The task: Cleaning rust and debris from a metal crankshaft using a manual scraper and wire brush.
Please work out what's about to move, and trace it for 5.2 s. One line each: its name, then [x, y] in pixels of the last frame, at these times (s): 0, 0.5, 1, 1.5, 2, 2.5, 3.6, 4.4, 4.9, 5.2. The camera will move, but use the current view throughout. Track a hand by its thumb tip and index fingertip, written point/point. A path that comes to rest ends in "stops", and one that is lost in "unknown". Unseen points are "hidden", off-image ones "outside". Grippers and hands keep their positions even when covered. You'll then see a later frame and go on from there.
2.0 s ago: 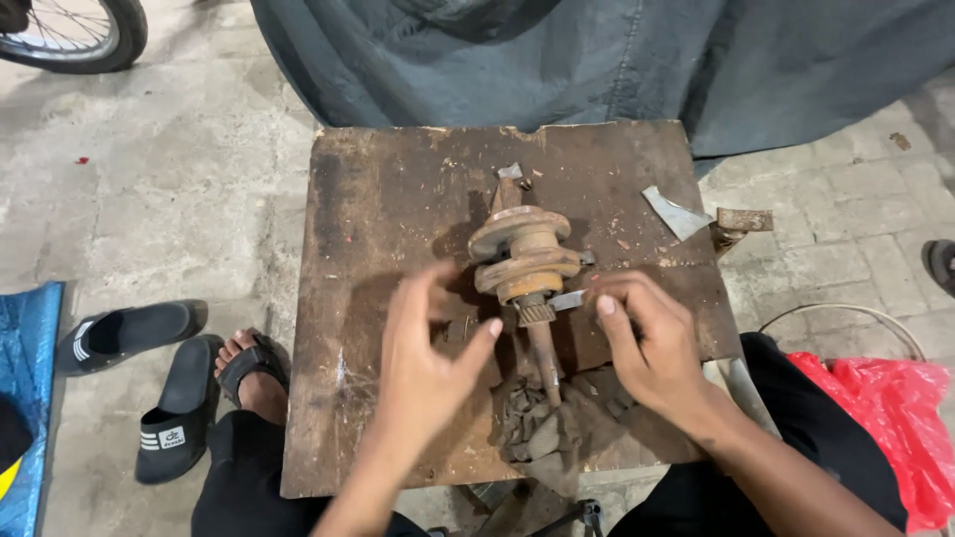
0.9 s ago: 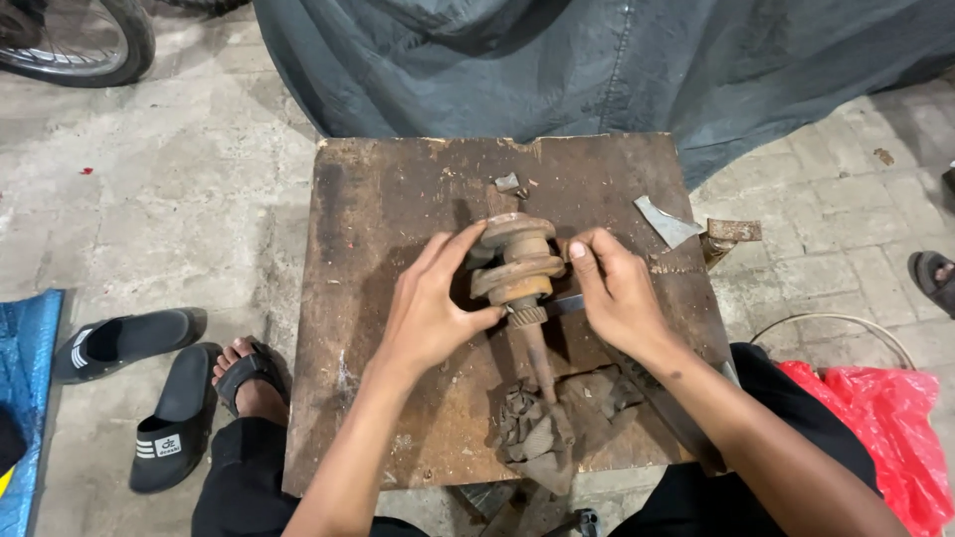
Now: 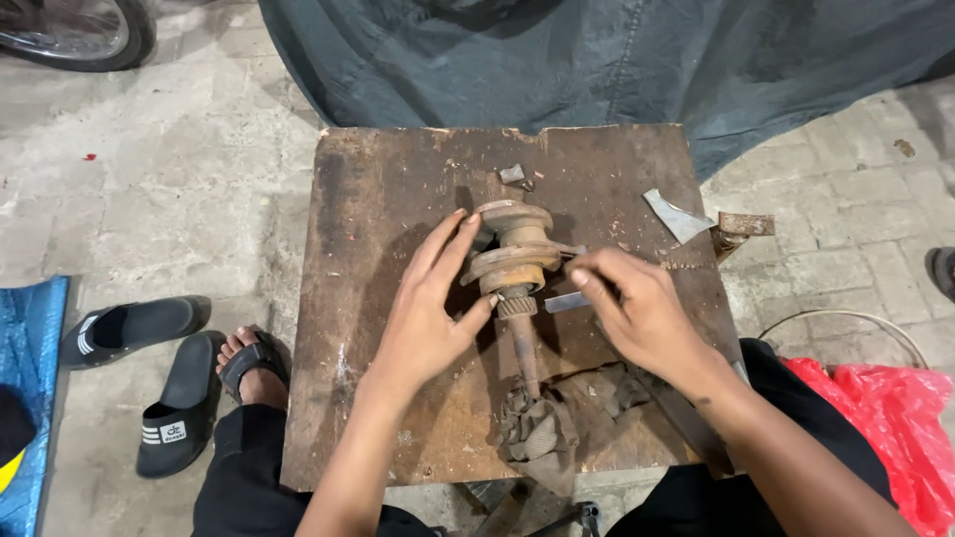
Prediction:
small folded piece of brown sandpaper: hidden [562, 335] [544, 353] [540, 349] [537, 352] [534, 355] [535, 355] [541, 345] [534, 347] [536, 355]
left hand: [486, 305]/[476, 212] [519, 346]/[485, 275] [540, 402]/[524, 316] stops
right hand: [575, 276]/[570, 276] [563, 353]/[549, 324] [545, 360]/[540, 355] [545, 355]/[543, 351] [544, 360]/[540, 355] [544, 360]/[539, 356] [545, 364]/[536, 350] [550, 352]/[540, 344] [542, 356]/[538, 350] [541, 365]/[540, 361]

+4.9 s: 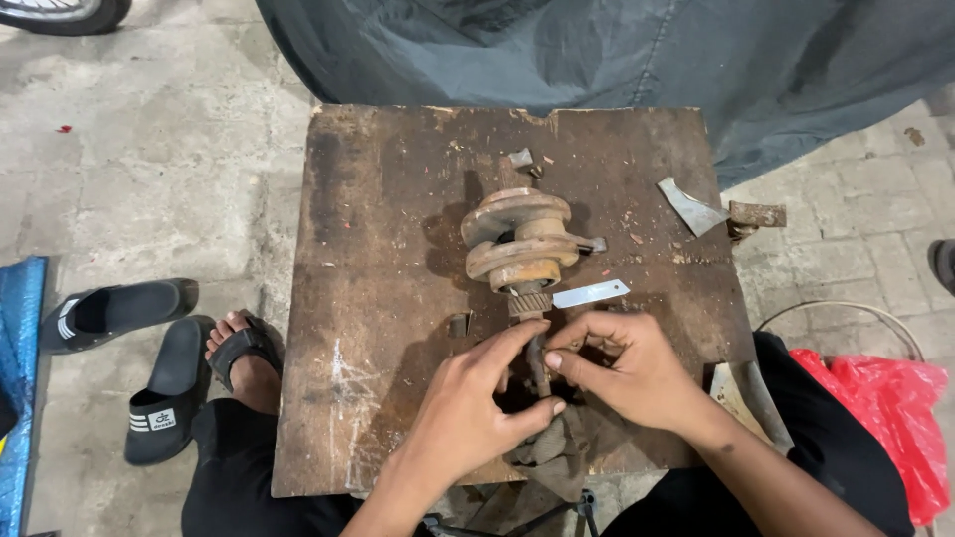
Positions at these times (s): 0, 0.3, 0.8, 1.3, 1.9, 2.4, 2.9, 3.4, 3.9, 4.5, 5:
small folded piece of brown sandpaper: [546, 355] [549, 363] [549, 364] [549, 362] [552, 361] [573, 318] [571, 339] [563, 349] [562, 351] [563, 349] [553, 359]
right hand: [555, 364]/[551, 358] [554, 375]/[552, 370] [555, 379]/[550, 371] [555, 375]/[559, 369] [559, 376]/[561, 371] [579, 328]/[580, 319] [575, 355]/[565, 335] [563, 362]/[561, 351] [568, 356]/[565, 352] [571, 353]/[568, 349] [551, 374]/[550, 357]

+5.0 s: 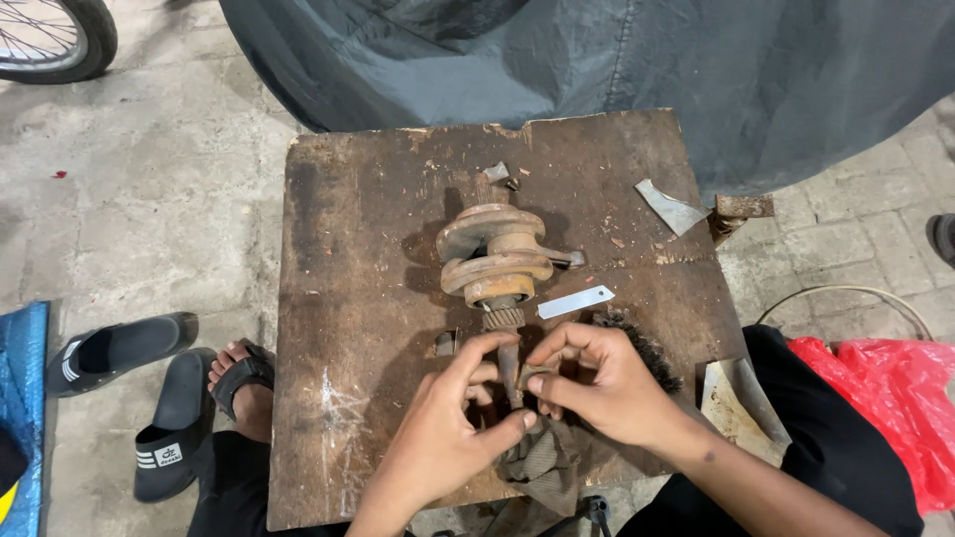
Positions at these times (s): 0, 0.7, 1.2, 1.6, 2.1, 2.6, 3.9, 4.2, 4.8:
small folded piece of brown sandpaper: [534, 374] [546, 357] [538, 371] [528, 378] [515, 391] [514, 392] hidden [520, 381] hidden
left hand: [526, 426]/[519, 332] [523, 428]/[513, 331] [505, 428]/[510, 337] [505, 430]/[512, 337] [509, 428]/[512, 337] [505, 432]/[511, 332] [503, 435]/[512, 334] [501, 435]/[511, 344] [514, 427]/[483, 361]
right hand: [533, 390]/[531, 373] [549, 361]/[549, 356] [539, 386]/[535, 370] [527, 397]/[519, 372] [529, 405]/[516, 384] [524, 406]/[519, 398] [524, 395]/[518, 390] [533, 402]/[531, 383] [518, 391]/[526, 397]

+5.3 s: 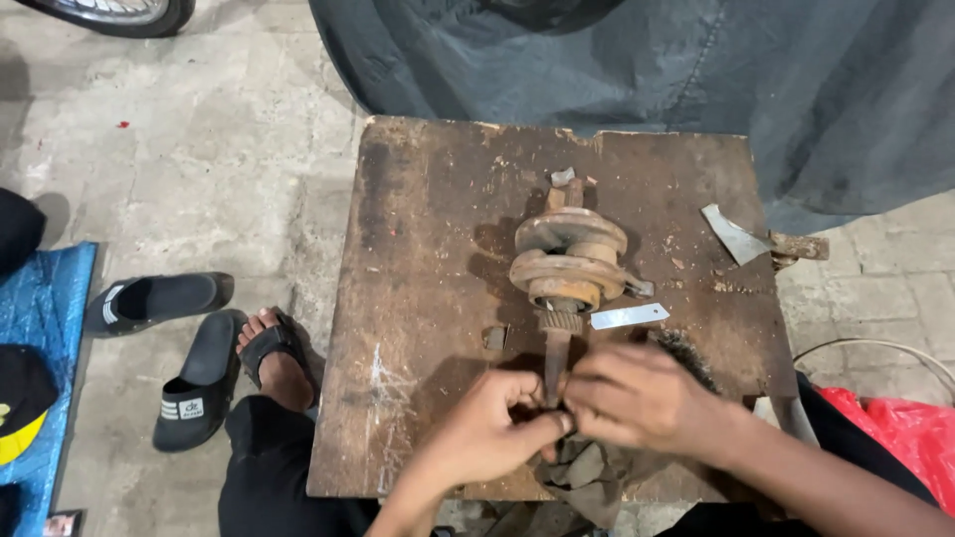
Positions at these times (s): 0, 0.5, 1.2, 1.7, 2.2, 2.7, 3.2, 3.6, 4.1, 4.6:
left hand: [561, 430]/[558, 428] [552, 428]/[545, 437] [551, 425]/[541, 438] [553, 430]/[542, 443] [553, 427]/[546, 436] stops
right hand: [564, 399]/[571, 389] [561, 396]/[564, 388] [570, 386]/[566, 377] [572, 386]/[573, 379] [566, 402]/[565, 396] [574, 388]/[574, 381] [569, 406]/[566, 395] [573, 378]/[570, 376] [563, 387]/[576, 398] [563, 391]/[566, 395]

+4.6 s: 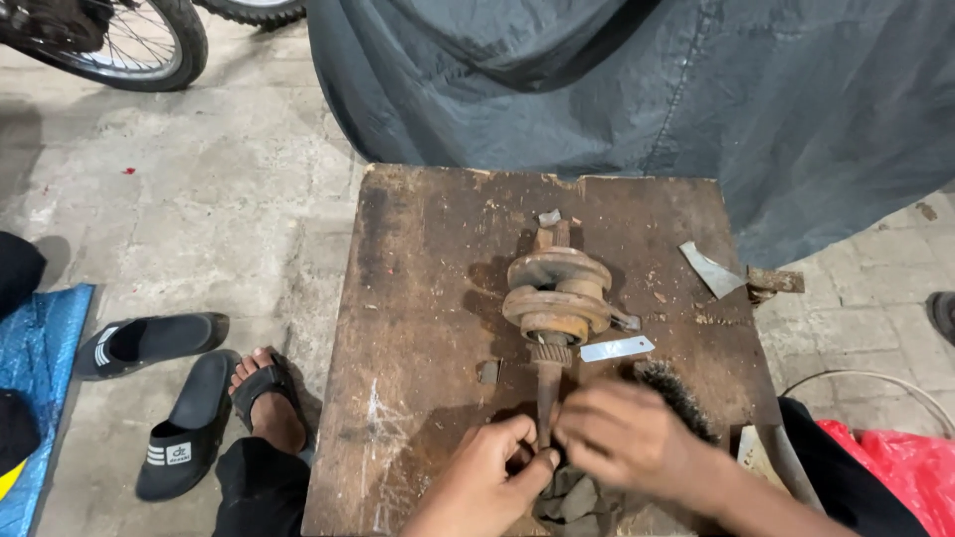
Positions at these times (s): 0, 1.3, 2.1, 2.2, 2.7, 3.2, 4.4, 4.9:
right hand: [558, 422]/[561, 426] [563, 434]/[564, 423] [566, 444]/[567, 434] [567, 430]/[566, 412] [563, 420]/[561, 413] [561, 426]/[560, 419] stops

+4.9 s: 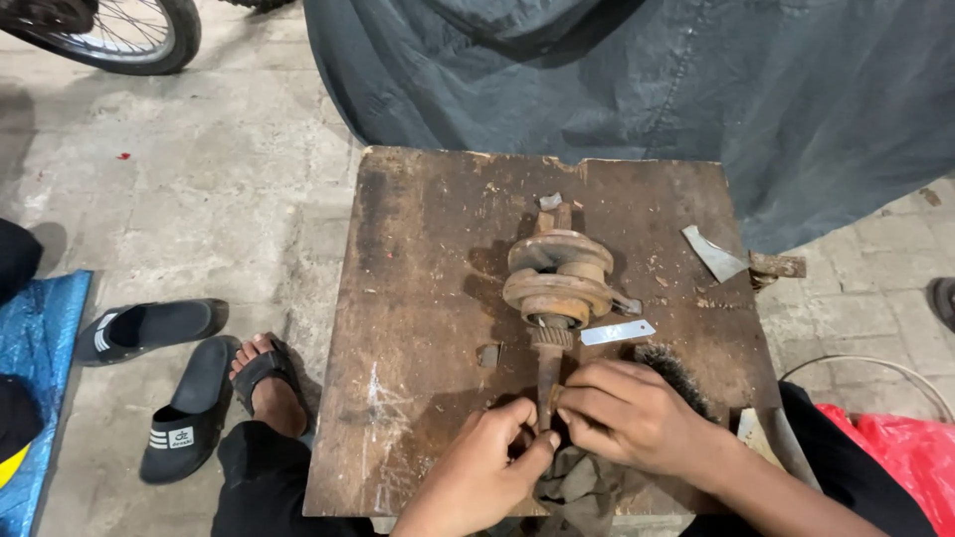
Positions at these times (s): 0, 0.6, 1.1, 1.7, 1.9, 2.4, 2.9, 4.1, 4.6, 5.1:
small folded piece of brown sandpaper: [555, 400] [551, 411] [551, 407] [550, 393] [556, 391] [553, 393] [553, 392] [585, 373] [574, 382] [592, 383]
right hand: [565, 412]/[566, 402] [558, 417]/[559, 411] [557, 413]/[559, 410] [559, 403]/[553, 396] [566, 404]/[562, 391] [563, 407]/[560, 393] [562, 401]/[559, 397] [589, 392]/[584, 362] [585, 398]/[585, 391] [592, 388]/[589, 388]

